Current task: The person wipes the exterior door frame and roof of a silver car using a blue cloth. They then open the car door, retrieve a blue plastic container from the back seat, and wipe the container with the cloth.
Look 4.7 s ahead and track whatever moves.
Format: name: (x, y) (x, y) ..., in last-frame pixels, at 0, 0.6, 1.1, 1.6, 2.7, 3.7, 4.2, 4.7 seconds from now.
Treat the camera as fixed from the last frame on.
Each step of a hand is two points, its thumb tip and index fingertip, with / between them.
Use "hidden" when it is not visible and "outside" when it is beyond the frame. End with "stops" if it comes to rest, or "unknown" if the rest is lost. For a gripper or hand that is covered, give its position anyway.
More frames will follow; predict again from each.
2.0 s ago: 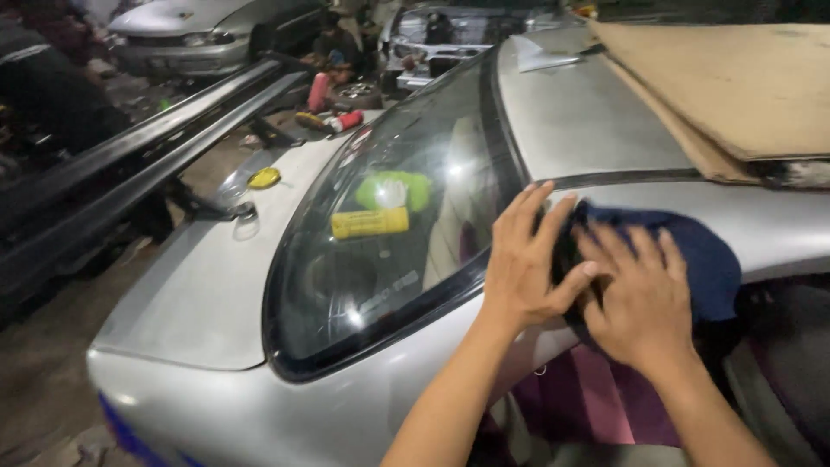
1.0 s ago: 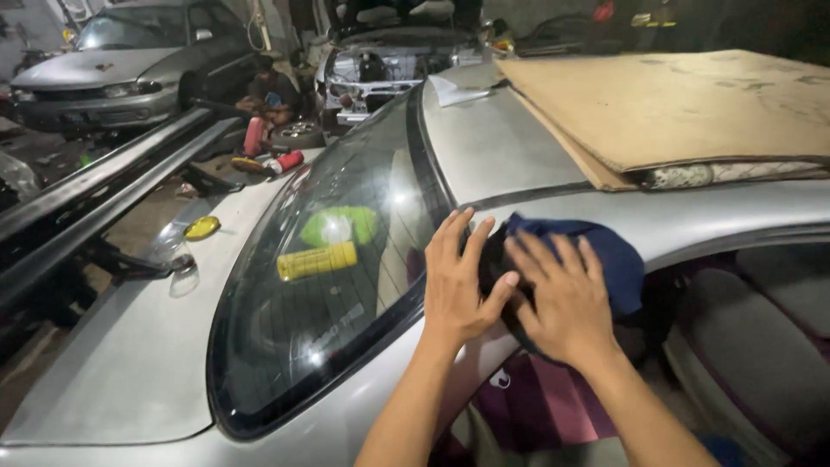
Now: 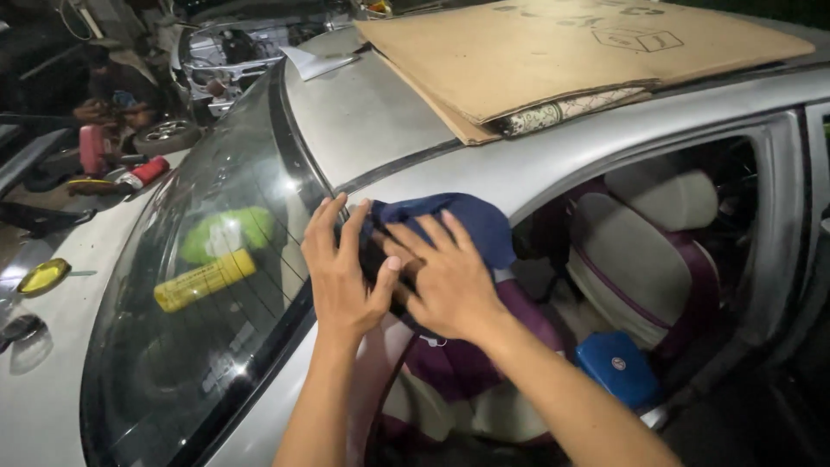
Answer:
dark blue cloth: (441, 243) (442, 236) (469, 233) (550, 186) (645, 146) (688, 129) (685, 128) (704, 138)
left hand: (402, 261)/(367, 205) (404, 257)/(368, 203) (409, 262)/(375, 207) (423, 246)/(391, 199) (561, 192)/(527, 130) (561, 197)/(530, 135) (557, 200)/(527, 139) (558, 203)/(524, 145)
right hand: (391, 279)/(380, 229) (390, 266)/(395, 212) (436, 267)/(436, 212) (497, 207)/(510, 161) (625, 163)/(639, 127) (664, 143)/(668, 127) (678, 121)/(693, 102) (709, 127)/(751, 127)

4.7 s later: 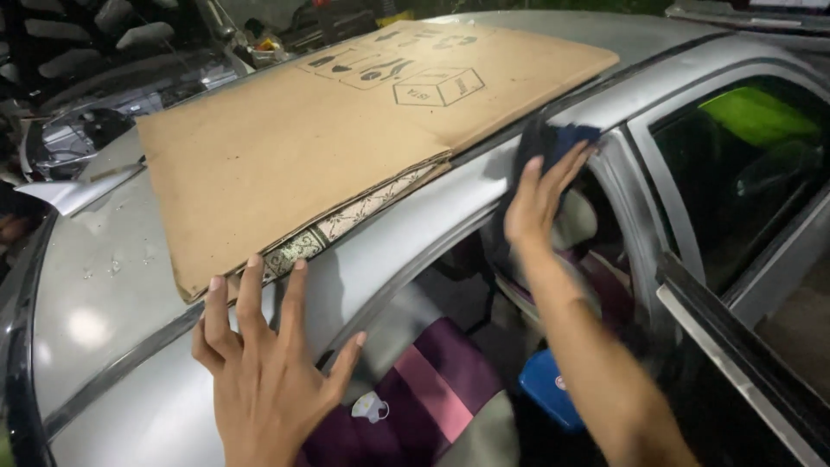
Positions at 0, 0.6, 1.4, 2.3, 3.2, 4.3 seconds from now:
dark blue cloth: (545, 169) (446, 257) (385, 321) (296, 428) (170, 452) (223, 377)
left hand: (362, 333)/(300, 270) (342, 333)/(288, 267) (261, 396)/(259, 296) outside outside outside/(120, 442)
right hand: (542, 160)/(587, 146) (436, 260)/(470, 236) (371, 341)/(387, 313) outside/(288, 438) (257, 431)/(205, 406) outside/(142, 431)

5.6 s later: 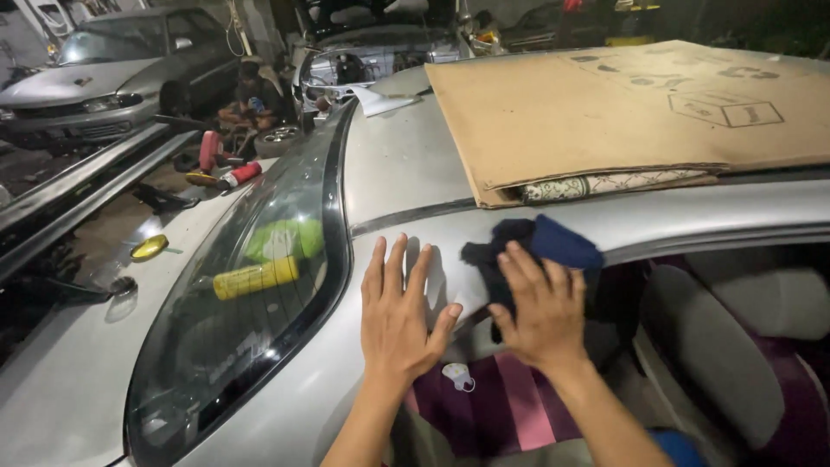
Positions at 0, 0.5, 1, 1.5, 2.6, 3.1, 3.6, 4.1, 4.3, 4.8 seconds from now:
dark blue cloth: (534, 259) (530, 244) (492, 272) (510, 271) (503, 268) (530, 245) (456, 248) (438, 241) (430, 246) (388, 298)
left hand: (467, 306)/(428, 250) (461, 308)/(423, 245) (467, 314)/(420, 244) (470, 314)/(422, 244) (473, 314)/(424, 242) (474, 315)/(425, 244) (450, 327)/(377, 247) (327, 347)/(282, 291) (320, 343)/(282, 297) (307, 360)/(286, 303)
right hand: (491, 302)/(504, 251) (478, 279)/(489, 234) (449, 317)/(450, 268) (465, 313)/(471, 260) (463, 320)/(468, 265) (471, 286)/(480, 237) (405, 287)/(401, 243) (383, 253)/(387, 217) (370, 255)/(374, 221) (339, 331)/(331, 288)

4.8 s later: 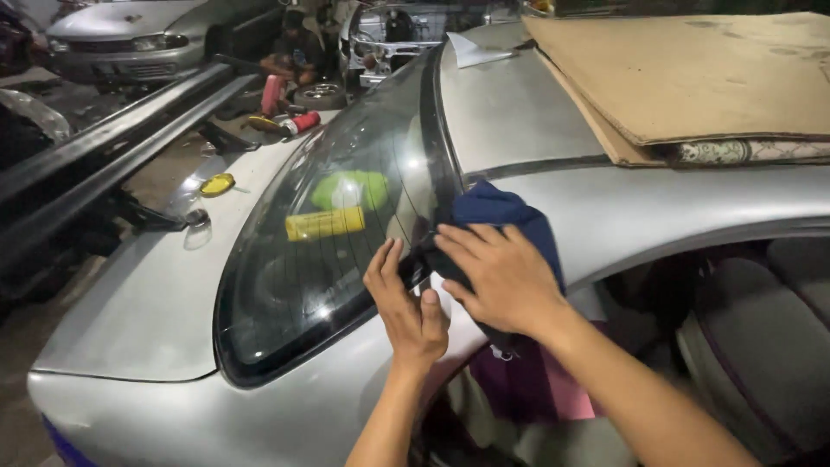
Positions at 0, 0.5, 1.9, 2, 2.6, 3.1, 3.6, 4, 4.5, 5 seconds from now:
dark blue cloth: (499, 246) (491, 254) (515, 326) (495, 337) (501, 329) (564, 309) (532, 332) (507, 351) (657, 277) (610, 234)
left hand: (431, 294)/(401, 239) (411, 309)/(390, 245) (453, 278)/(428, 244) (454, 279)/(427, 245) (461, 280)/(430, 248) (462, 280)/(431, 249) (462, 285)/(429, 250) stops
right hand: (447, 273)/(439, 230) (436, 291)/(435, 248) (491, 337)/(530, 313) (466, 355)/(502, 327) (491, 343)/(514, 325) (587, 288)/(580, 275) (521, 334)/(536, 332) (482, 358)/(497, 346) (611, 280)/(636, 275) (569, 260)/(588, 220)

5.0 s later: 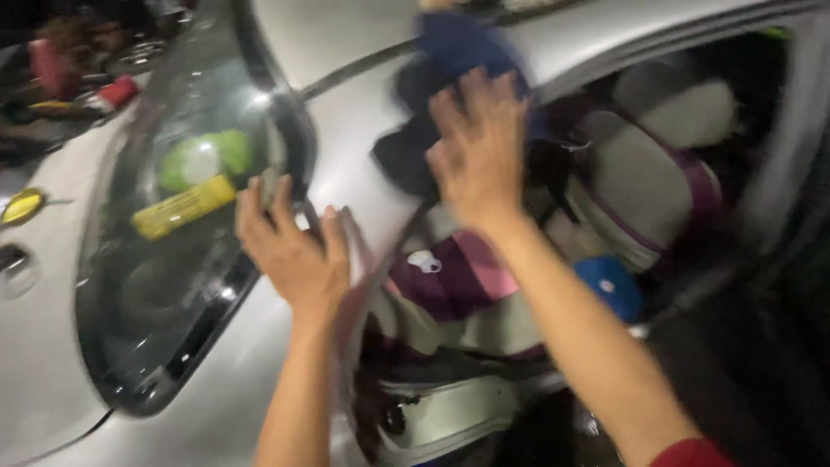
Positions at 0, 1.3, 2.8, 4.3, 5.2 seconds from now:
dark blue cloth: (460, 104) (595, 36) (678, 31) (587, 44) (586, 51)
left hand: (325, 208)/(282, 180) (511, 118)/(473, 58) (599, 72)/outside (473, 52)/(480, 17) (439, 68)/(438, 18)
right hand: (433, 145)/(436, 96) (555, 70)/(577, 55) (657, 65)/(655, 53) (554, 75)/(565, 48) (552, 77)/(557, 51)

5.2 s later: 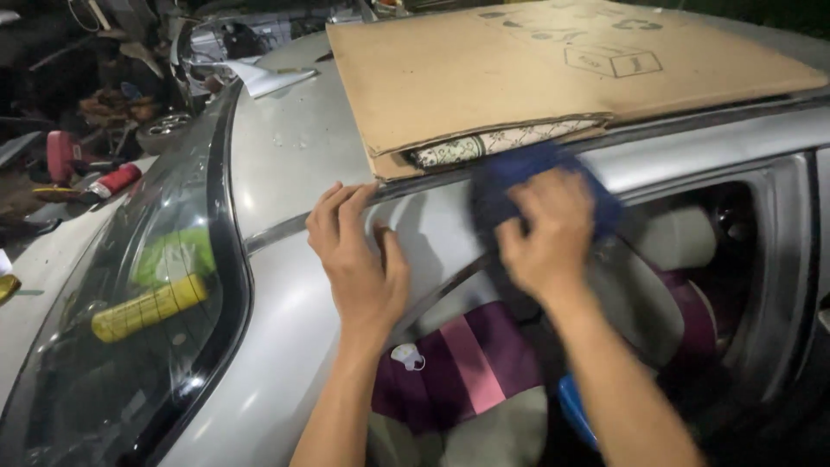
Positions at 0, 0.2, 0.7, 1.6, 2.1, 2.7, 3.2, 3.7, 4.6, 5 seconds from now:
dark blue cloth: (538, 201) (478, 219) (442, 244) (520, 205) (530, 258) (490, 215) (479, 219) (644, 169) (651, 200) (702, 186)
left hand: (375, 227)/(370, 187) (365, 239)/(342, 187) (384, 259)/(359, 187) (348, 275)/(339, 192) (289, 261)/(317, 186) (305, 270)/(315, 197) (327, 273)/(324, 202) (568, 232)/(551, 179) (608, 225)/(576, 160) (608, 221)/(575, 150)
right hand: (507, 222)/(510, 199) (434, 256)/(436, 217) (411, 291)/(406, 249) (486, 243)/(507, 197) (547, 276)/(540, 250) (437, 241)/(449, 203) (457, 255)/(454, 208) (623, 168)/(629, 142) (689, 185)/(726, 186) (681, 190)/(707, 174)

